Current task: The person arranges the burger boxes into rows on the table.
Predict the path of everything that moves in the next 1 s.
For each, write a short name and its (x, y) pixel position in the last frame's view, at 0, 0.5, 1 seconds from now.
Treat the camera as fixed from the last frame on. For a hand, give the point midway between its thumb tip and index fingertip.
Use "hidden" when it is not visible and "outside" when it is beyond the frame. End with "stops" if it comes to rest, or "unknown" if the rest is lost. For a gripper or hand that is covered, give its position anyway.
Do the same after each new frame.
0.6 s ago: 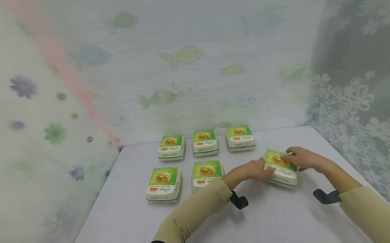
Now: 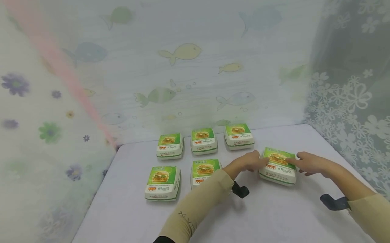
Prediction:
left hand: (261, 160) (264, 169) (257, 169)
right hand: (290, 159) (285, 159) (278, 159)

